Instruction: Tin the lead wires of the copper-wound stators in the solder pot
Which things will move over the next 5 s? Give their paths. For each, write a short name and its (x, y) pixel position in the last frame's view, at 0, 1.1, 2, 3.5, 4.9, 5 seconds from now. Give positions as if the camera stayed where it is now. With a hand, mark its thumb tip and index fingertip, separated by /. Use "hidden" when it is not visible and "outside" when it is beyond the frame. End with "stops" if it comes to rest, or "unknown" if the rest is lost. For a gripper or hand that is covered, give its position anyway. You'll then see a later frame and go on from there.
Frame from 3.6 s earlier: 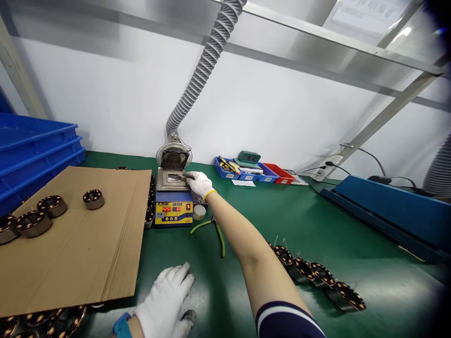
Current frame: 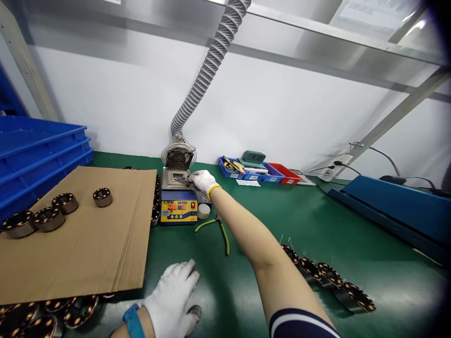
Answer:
copper-wound stator: (102, 197) (102, 197) (102, 197) (191, 282) (202, 263) (203, 263)
small metal solder scraper: (183, 179) (216, 183) hidden hidden hidden hidden
left hand: (198, 313)/(199, 277) (192, 312)/(199, 278) (169, 246)/(160, 223) (204, 298)/(197, 261) (192, 262)/(188, 264) (190, 265)/(181, 278)
right hand: (189, 179)/(187, 178) (218, 184)/(216, 183) (186, 246)/(181, 234) (203, 284)/(190, 262) (205, 276)/(208, 246) (205, 274)/(209, 245)

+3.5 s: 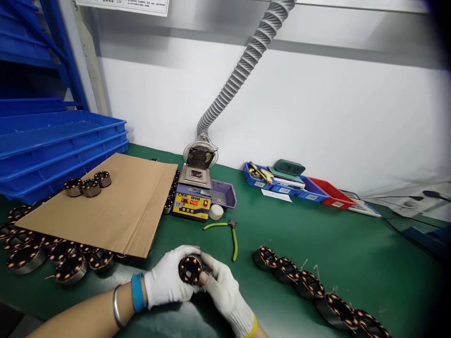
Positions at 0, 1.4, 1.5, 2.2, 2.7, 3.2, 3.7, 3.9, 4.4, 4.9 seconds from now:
copper-wound stator: (190, 269) (205, 255) (205, 255) (209, 159) (198, 161) (198, 157) (187, 225) (180, 241) (208, 201) (209, 163)
left hand: (199, 286)/(200, 252) (193, 249)/(190, 252) (191, 250)/(182, 261) (195, 289)/(199, 279) (192, 288)/(197, 273) (191, 280)/(196, 267) (187, 251)/(178, 226) (185, 249)/(177, 230) (193, 271)/(187, 238) (189, 287)/(194, 252)
right hand: (200, 272)/(193, 251) (203, 266)/(212, 241) (204, 264)/(214, 241) (204, 167)/(210, 155) (194, 170)/(199, 159) (195, 166)/(200, 156) (186, 222)/(198, 212) (173, 259)/(184, 241) (199, 203)/(208, 193) (201, 169)/(207, 162)

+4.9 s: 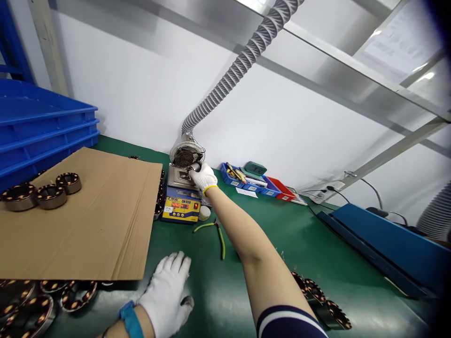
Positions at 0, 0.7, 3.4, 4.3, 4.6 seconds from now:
copper-wound stator: (197, 164) (193, 169) hidden (344, 324) (344, 324)
copper-wound stator: (68, 182) (68, 182) (107, 190) (192, 264) (193, 267)
left hand: (188, 300)/(188, 259) (191, 301)/(188, 260) (114, 194)/(106, 188) (198, 272)/(188, 241) (194, 276)/(192, 249)
right hand: (191, 171)/(196, 164) (189, 172)/(193, 165) (230, 295)/(229, 273) (197, 270)/(189, 251) (196, 276)/(191, 251)

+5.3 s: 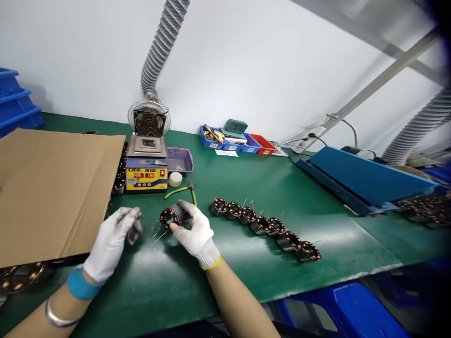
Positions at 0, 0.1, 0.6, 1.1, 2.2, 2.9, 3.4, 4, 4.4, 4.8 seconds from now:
copper-wound stator: (171, 218) (170, 220) (170, 219) (170, 219) (133, 127) (133, 129) (137, 179) (127, 227) (154, 138) (151, 138)
left hand: (137, 211)/(140, 216) (150, 215)/(152, 217) (168, 235)/(159, 245) (159, 225)/(149, 239) (165, 245)/(165, 236) (164, 243)/(164, 233) (148, 223)/(140, 203) (146, 233)/(142, 205) (162, 246)/(161, 216) (161, 251)/(163, 218)
right hand: (172, 226)/(177, 203) (169, 229)/(174, 204) (170, 229)/(176, 204) (168, 231)/(176, 205) (144, 140)/(140, 125) (145, 139)/(141, 126) (138, 181)/(153, 161) (133, 223)/(140, 221) (152, 142)/(158, 134) (151, 143)/(156, 136)

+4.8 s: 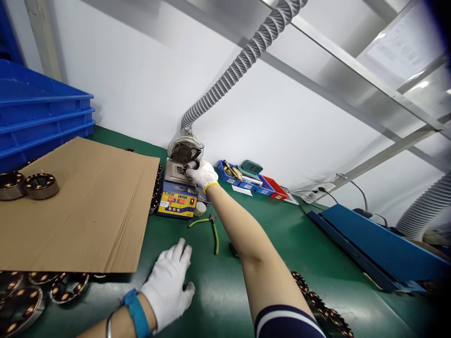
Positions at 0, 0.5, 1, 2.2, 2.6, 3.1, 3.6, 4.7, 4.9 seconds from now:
copper-wound stator: (192, 167) (191, 167) (192, 164) outside (341, 328) (333, 318) (325, 308) stops
copper-wound stator: (42, 186) (42, 186) (42, 186) hidden hidden (37, 186) (173, 257) (191, 245) (189, 249)
right hand: (188, 170)/(191, 164) (187, 170)/(190, 164) (189, 167)/(192, 162) outside (347, 318)/(338, 320) unknown

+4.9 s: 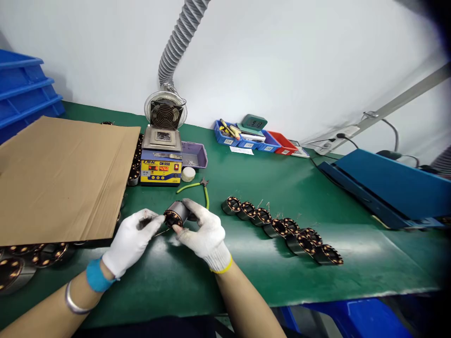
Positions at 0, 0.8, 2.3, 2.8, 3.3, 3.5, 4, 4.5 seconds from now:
copper-wound stator: (176, 215) (164, 117) (151, 205) (154, 215) (175, 128) (172, 131) stops
left hand: (162, 217)/(159, 221) (167, 246)/(167, 236) (157, 224)/(143, 198) (163, 226)/(152, 200) (167, 238)/(161, 208) stops
right hand: (175, 225)/(183, 200) (164, 127)/(165, 113) (148, 211)/(168, 187) (152, 208)/(154, 203) (169, 130)/(174, 123) (167, 134)/(173, 125) stops

